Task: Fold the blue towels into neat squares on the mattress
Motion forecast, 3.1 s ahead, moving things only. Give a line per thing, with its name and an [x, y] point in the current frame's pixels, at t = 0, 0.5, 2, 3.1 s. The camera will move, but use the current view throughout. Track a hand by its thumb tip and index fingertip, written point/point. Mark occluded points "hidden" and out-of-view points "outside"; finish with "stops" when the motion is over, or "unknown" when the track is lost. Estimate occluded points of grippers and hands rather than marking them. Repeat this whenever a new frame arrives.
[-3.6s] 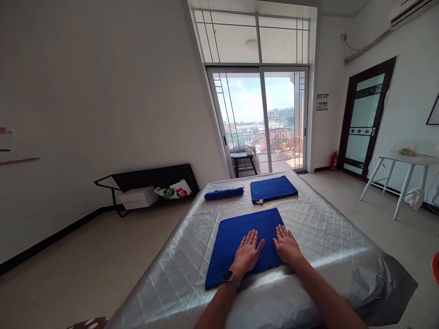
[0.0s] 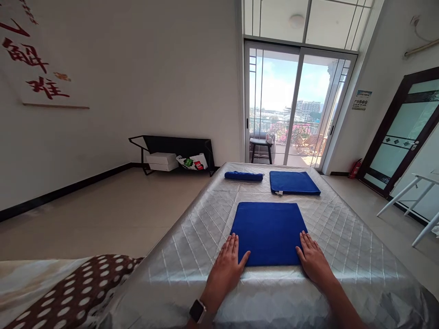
left hand: [247, 251]/[237, 235] [248, 251]/[237, 235] [288, 227]/[282, 217] [246, 225]/[241, 217]
right hand: [297, 247]/[298, 233] [296, 246]/[298, 232] [291, 230]/[293, 219] [286, 211]/[290, 204]

